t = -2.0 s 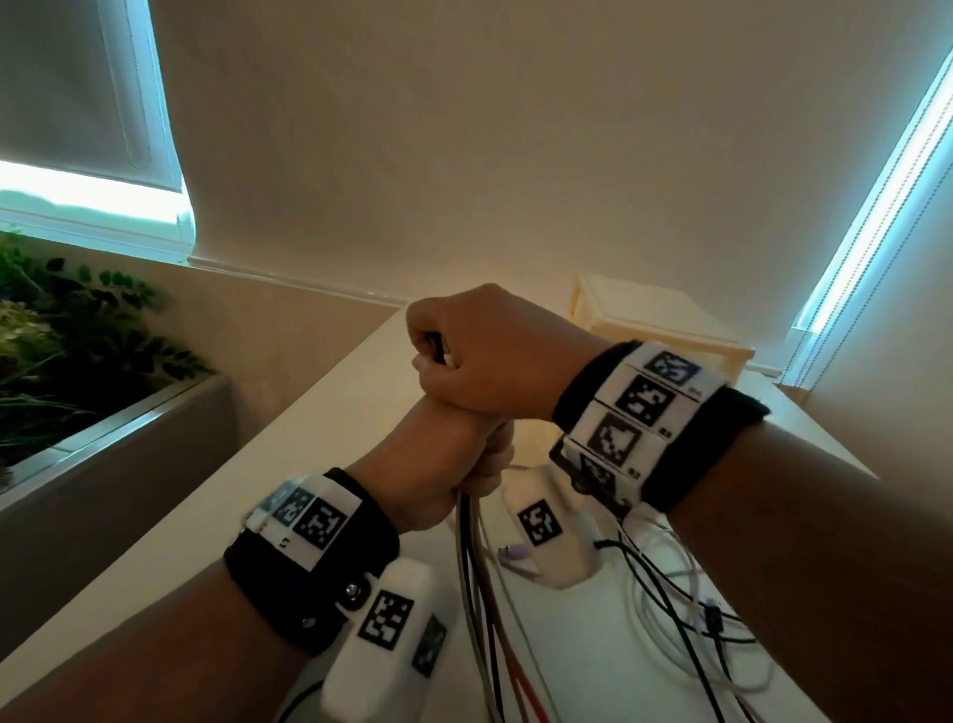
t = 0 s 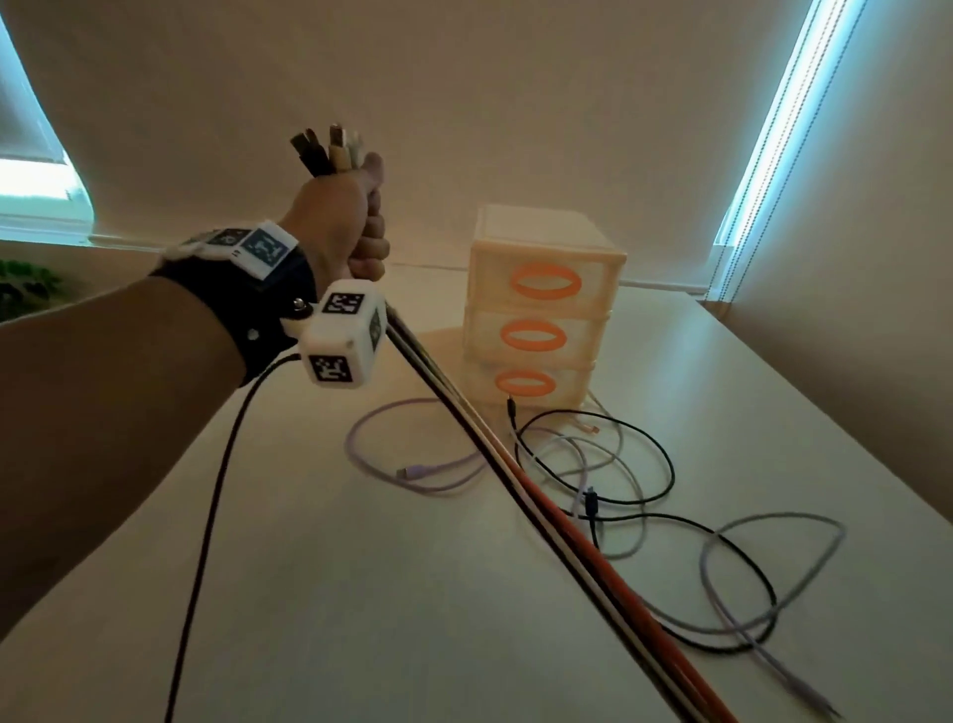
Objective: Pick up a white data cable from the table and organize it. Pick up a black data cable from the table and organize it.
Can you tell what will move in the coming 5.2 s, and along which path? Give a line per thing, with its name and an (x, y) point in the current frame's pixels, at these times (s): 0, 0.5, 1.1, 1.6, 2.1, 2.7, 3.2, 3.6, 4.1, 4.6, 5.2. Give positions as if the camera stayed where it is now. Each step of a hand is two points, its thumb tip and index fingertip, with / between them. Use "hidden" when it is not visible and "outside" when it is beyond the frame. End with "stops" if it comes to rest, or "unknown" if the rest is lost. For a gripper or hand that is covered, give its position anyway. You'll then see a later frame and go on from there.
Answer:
bundle of multicolored data cables: hidden hidden hidden hidden hidden (316, 553) (320, 547) (351, 480) (368, 484) (372, 480) (369, 494)
black data cable: (625, 516) (625, 516) (625, 516) (625, 516) (625, 516) (550, 510) (550, 479) (608, 429) (599, 428) (584, 409) (592, 410)

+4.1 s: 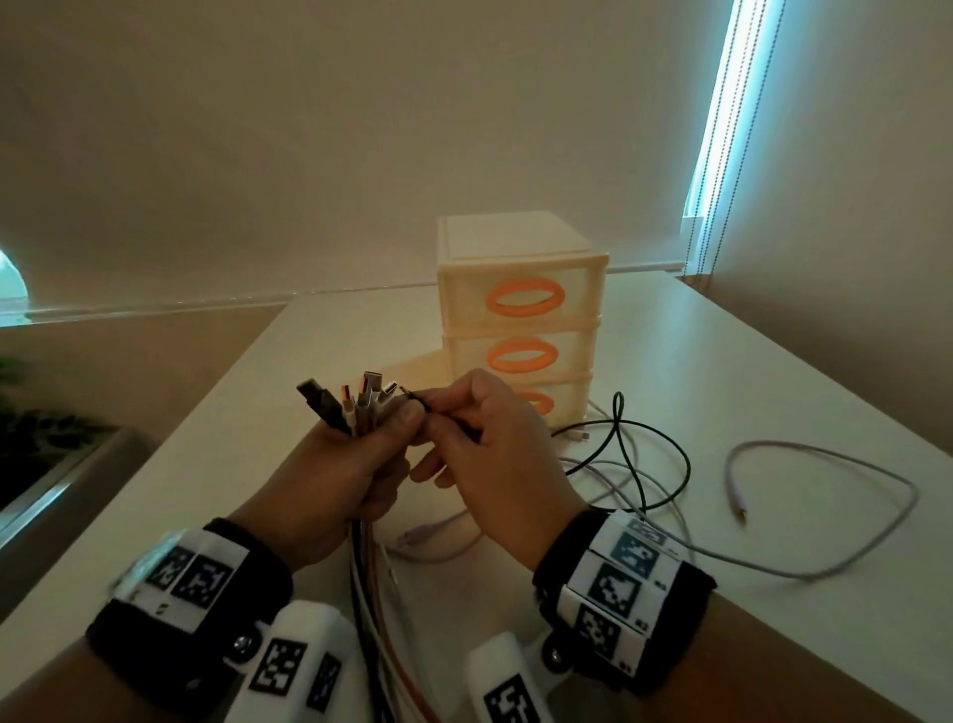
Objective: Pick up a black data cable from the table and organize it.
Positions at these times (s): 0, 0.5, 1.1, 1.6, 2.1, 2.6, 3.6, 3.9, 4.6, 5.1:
bundle of multicolored data cables: (365, 566) (369, 558) (368, 579) (349, 536) (339, 508) (344, 530) (337, 516) (313, 526) (342, 516) (310, 520)
black data cable: (608, 441) (586, 424) (594, 424) (420, 430) (404, 466) (469, 413) (424, 462) (438, 439) (425, 453) (413, 467)
left hand: (421, 399)/(425, 441) (376, 381)/(407, 395) (408, 396)/(438, 430) (333, 361)/(366, 381) (306, 350)/(315, 383) (383, 394)/(372, 438) (307, 354)/(311, 379) (312, 348)/(308, 377) (324, 359)/(325, 394) (287, 344)/(283, 376)
right hand: (429, 416)/(429, 415) (435, 429)/(428, 449) (430, 429)/(428, 452) (431, 446)/(428, 461) (425, 483)/(417, 494) (480, 395)/(497, 422) (445, 467)/(450, 498) (479, 424)/(500, 449) (434, 451)/(440, 457) (456, 483)/(471, 511)

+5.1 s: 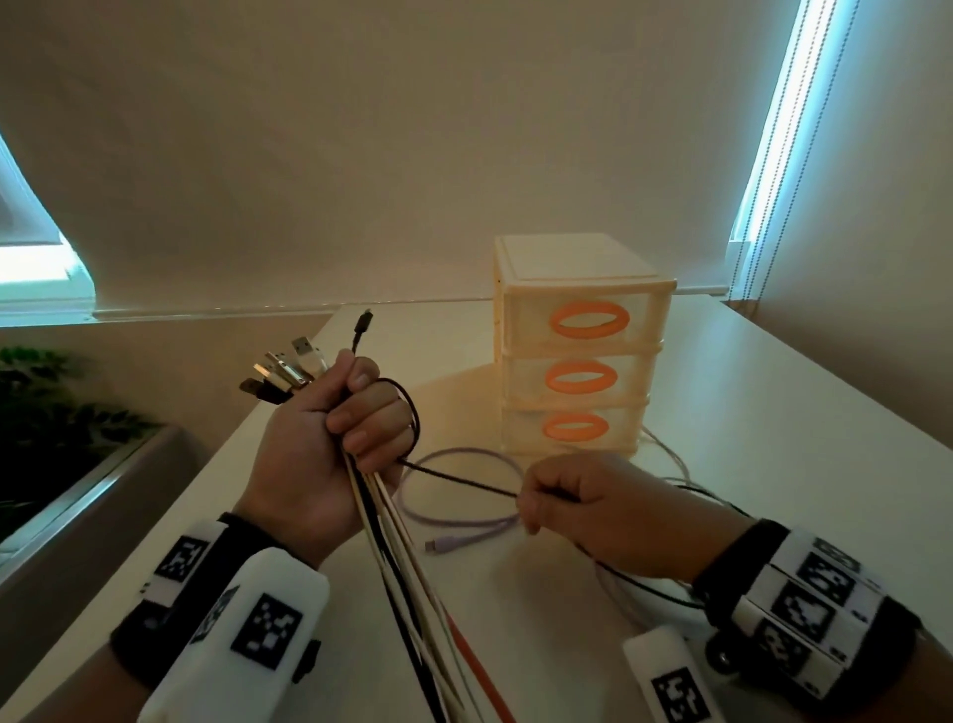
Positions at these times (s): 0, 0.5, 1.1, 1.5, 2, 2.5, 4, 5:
bundle of multicolored data cables: (381, 529) (444, 577) (415, 529) (384, 523) (411, 536) (412, 533) (441, 549) (432, 563)
black data cable: (469, 482) (510, 434) (513, 449) (521, 430) (504, 457) (475, 472) (489, 483) (512, 469)
purple data cable: (491, 522) (491, 522) (523, 505) (554, 475) (530, 533) stops
white data cable: (677, 465) (677, 465) (593, 508) (665, 478) (724, 502) stops
left hand: (363, 356)/(363, 387) (495, 452)/(481, 498) (395, 380)/(415, 418) (343, 373)/(361, 401) (382, 375)/(399, 413) (391, 366)/(391, 405) (421, 384)/(429, 433) (437, 388)/(426, 438)
right hand: (519, 501)/(533, 530) (513, 439)/(529, 464) (547, 474)/(533, 449) (672, 419)/(649, 421) (552, 409)/(542, 378) (509, 476)/(513, 506) (513, 486)/(514, 513) (570, 433)/(575, 462)

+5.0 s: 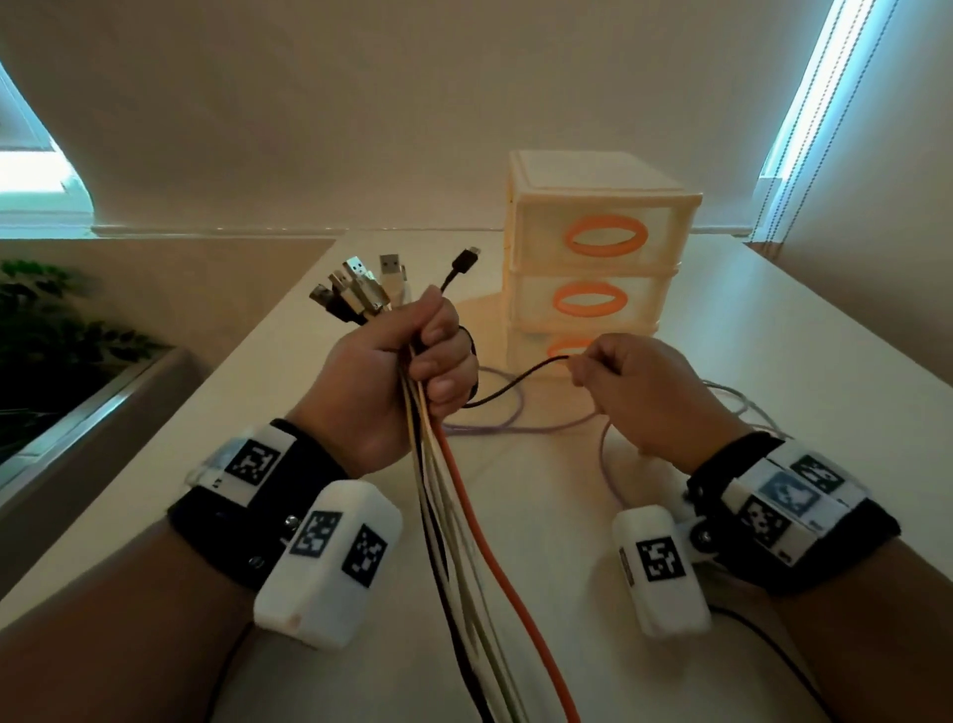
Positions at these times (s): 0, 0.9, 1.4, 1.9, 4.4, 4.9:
bundle of multicolored data cables: (432, 462) (469, 474) (435, 453) hidden hidden hidden
black data cable: (514, 383) (510, 360) (481, 412) hidden hidden hidden
left hand: (442, 295)/(428, 342) (482, 334)/(473, 376) (423, 290)/(415, 336) unknown
right hand: (574, 354)/(578, 383) (537, 368)/(526, 384) (503, 425)/(497, 445) unknown

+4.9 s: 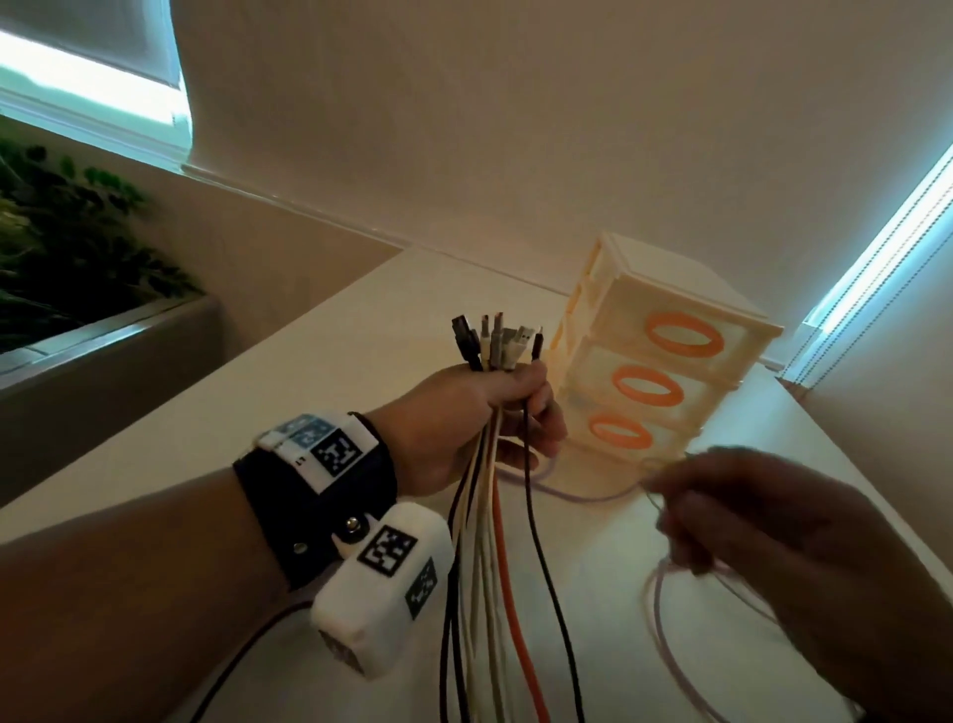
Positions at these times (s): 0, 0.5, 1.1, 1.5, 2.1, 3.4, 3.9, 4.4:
bundle of multicolored data cables: hidden (499, 539) (512, 524) (519, 555) hidden hidden hidden (504, 522)
black data cable: hidden (528, 580) (544, 565) hidden hidden hidden hidden hidden

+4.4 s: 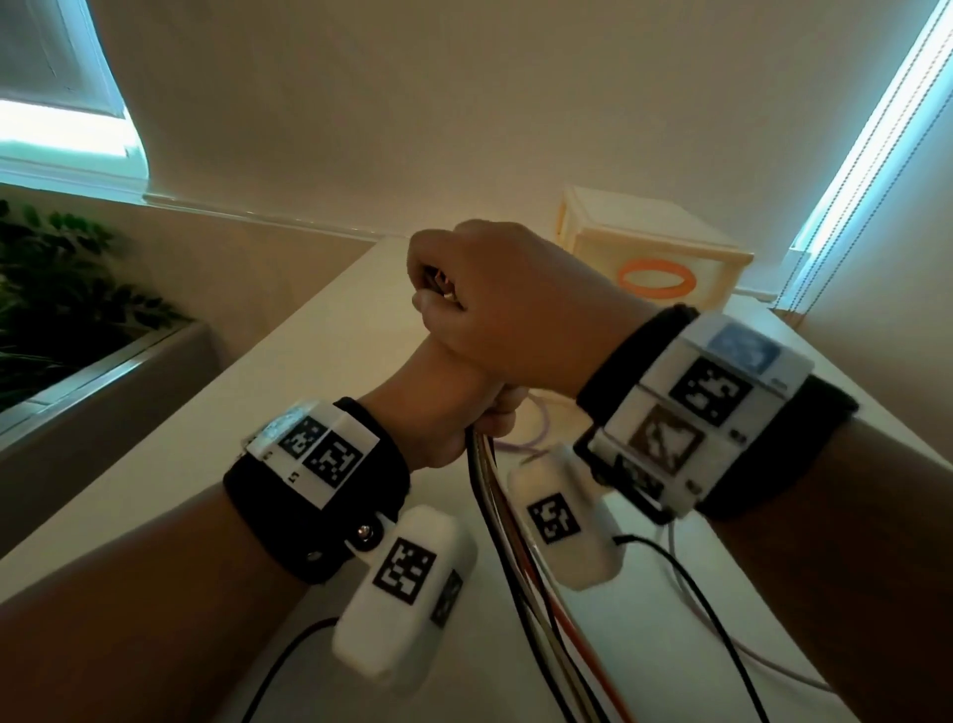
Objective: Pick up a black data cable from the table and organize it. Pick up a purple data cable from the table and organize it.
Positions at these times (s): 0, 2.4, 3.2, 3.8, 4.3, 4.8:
bundle of multicolored data cables: (494, 492) hidden hidden (415, 544) stops
purple data cable: (529, 443) (529, 443) (529, 443) (629, 431) (621, 435) (621, 435)

